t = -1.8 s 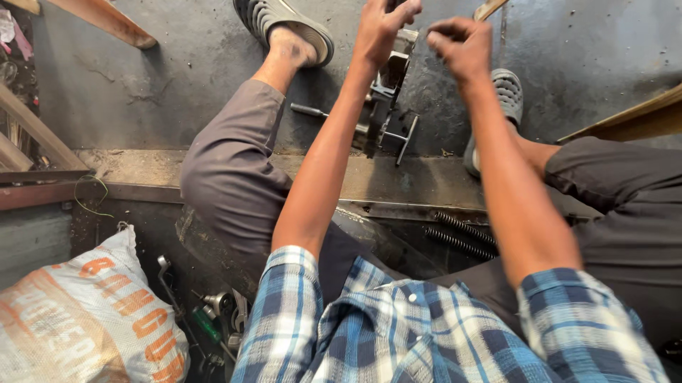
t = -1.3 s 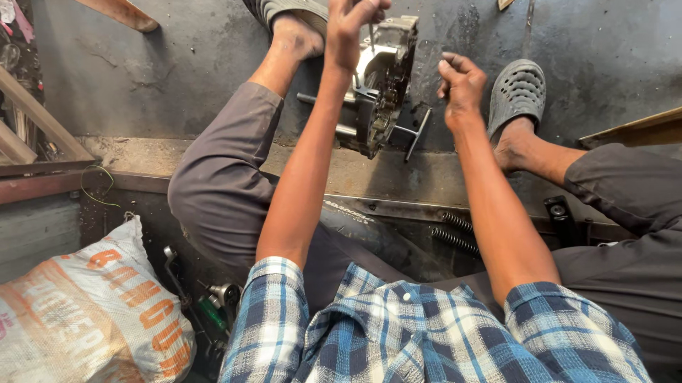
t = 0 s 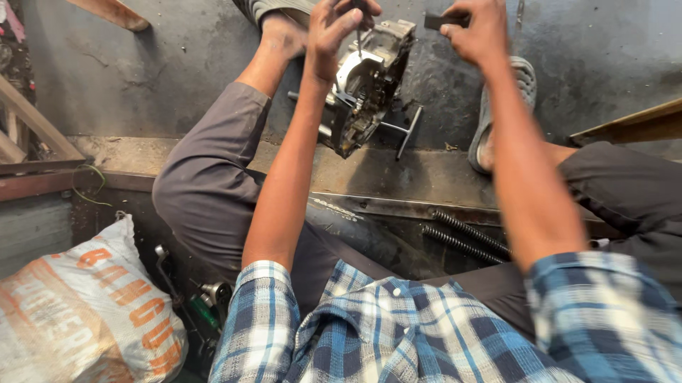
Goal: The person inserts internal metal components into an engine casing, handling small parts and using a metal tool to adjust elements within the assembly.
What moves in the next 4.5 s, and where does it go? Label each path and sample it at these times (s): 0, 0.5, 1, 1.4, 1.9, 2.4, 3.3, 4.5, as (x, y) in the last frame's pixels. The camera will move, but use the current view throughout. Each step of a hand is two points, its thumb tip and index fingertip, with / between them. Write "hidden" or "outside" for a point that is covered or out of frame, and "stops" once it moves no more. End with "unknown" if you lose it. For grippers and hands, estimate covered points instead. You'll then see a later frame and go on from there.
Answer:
flat dark metal scraper blade: (441, 20) (422, 36) (401, 46) (414, 18) (412, 12) (410, 14) (406, 21) (397, 27)
left hand: (356, 17)/(367, 5) (338, 12)/outside (345, 8)/(353, 3) (348, 15)/outside (348, 16)/outside stops
right hand: (448, 36)/(446, 23) (418, 37)/(414, 27) (406, 40)/(393, 37) (408, 24)/(413, 20) (407, 20)/(408, 6) (404, 21)/(406, 12) (402, 30)/(402, 21) (401, 31)/(395, 31)

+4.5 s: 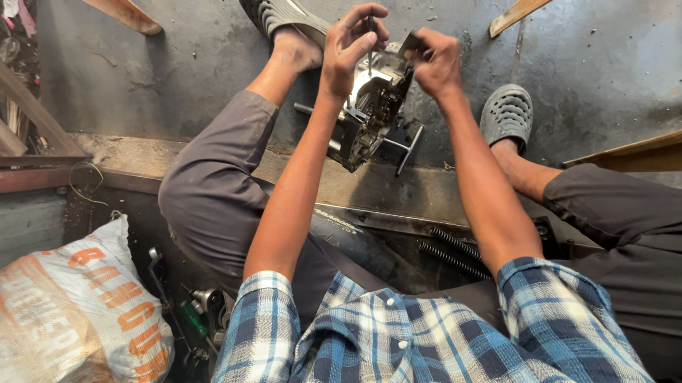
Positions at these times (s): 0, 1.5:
flat dark metal scraper blade: (411, 46) (429, 79)
right hand: (414, 50)/(409, 49) (420, 83)/(436, 71)

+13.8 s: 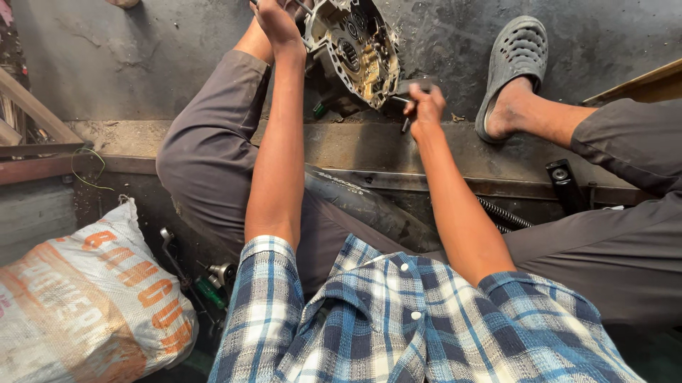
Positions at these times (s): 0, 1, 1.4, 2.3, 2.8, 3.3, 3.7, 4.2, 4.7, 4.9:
metal engine casing with long studs: (352, 51) (352, 49) (349, 45) (349, 43) (347, 39) stops
flat dark metal scraper blade: (409, 98) (412, 47) (403, 22) (407, 53) (401, 35) stops
right hand: (414, 86)/(419, 87) (405, 51)/(409, 50) (405, 23)/(409, 16) (408, 55)/(411, 54) (391, 49)/(392, 42) (388, 47)/(393, 45) (394, 46)/(398, 45) (393, 44)/(396, 43) (389, 48)/(389, 41) (393, 46)/(394, 43)

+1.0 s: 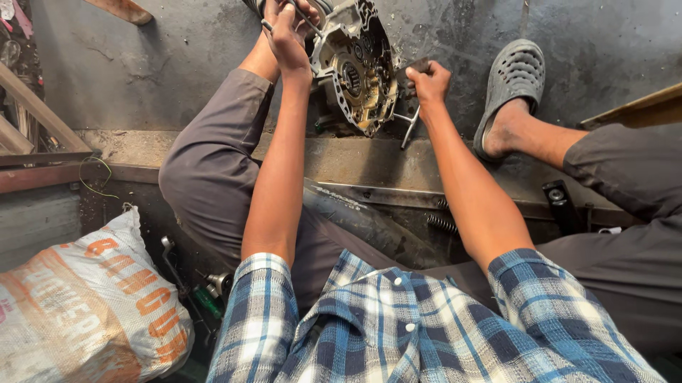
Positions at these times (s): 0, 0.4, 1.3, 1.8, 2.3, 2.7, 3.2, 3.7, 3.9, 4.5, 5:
flat dark metal scraper blade: (417, 68) (408, 43) (411, 74) (406, 56) (403, 57) (410, 57) (409, 56) (403, 57) (406, 56) (405, 27) (402, 24)
right hand: (409, 71)/(413, 71) (410, 44)/(414, 38) (412, 76)/(415, 75) (396, 69)/(396, 62) (393, 67)/(398, 65) (399, 66)/(402, 65) (398, 64)/(401, 63) (393, 68)/(394, 62) (398, 65)/(399, 63) (400, 27)/(411, 16) (398, 27)/(405, 15)

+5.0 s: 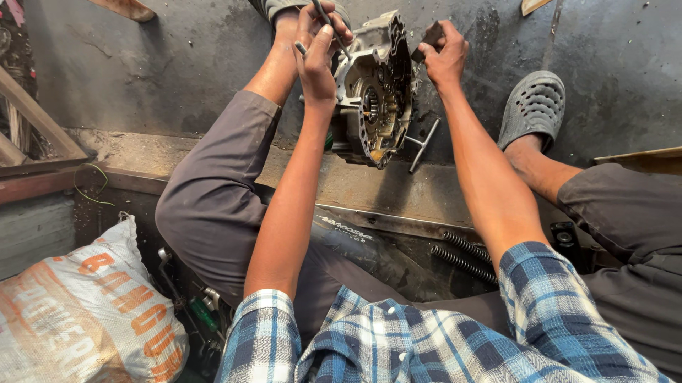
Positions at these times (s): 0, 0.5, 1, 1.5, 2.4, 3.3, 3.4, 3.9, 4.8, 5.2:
flat dark metal scraper blade: (428, 41) (431, 57) (438, 60) (435, 55) (430, 52) (443, 73) (436, 73) (435, 73) (432, 74) (435, 79)
left hand: (327, 29)/(331, 10) (339, 37)/(346, 9) (343, 40)/(350, 11) (340, 36)/(350, 8) (351, 39)/(357, 9) (357, 39)/(371, 10) (354, 36)/(368, 9) (353, 38)/(367, 11) (360, 42)/(373, 9) (358, 47)/(372, 11)
right hand: (423, 45)/(432, 33) (430, 54)/(432, 50) (438, 59)/(437, 58) (429, 55)/(441, 49) (425, 52)/(432, 46) (432, 77)/(438, 65) (436, 81)/(440, 68) (439, 79)/(439, 67) (433, 78)/(438, 73) (429, 73)/(433, 71)

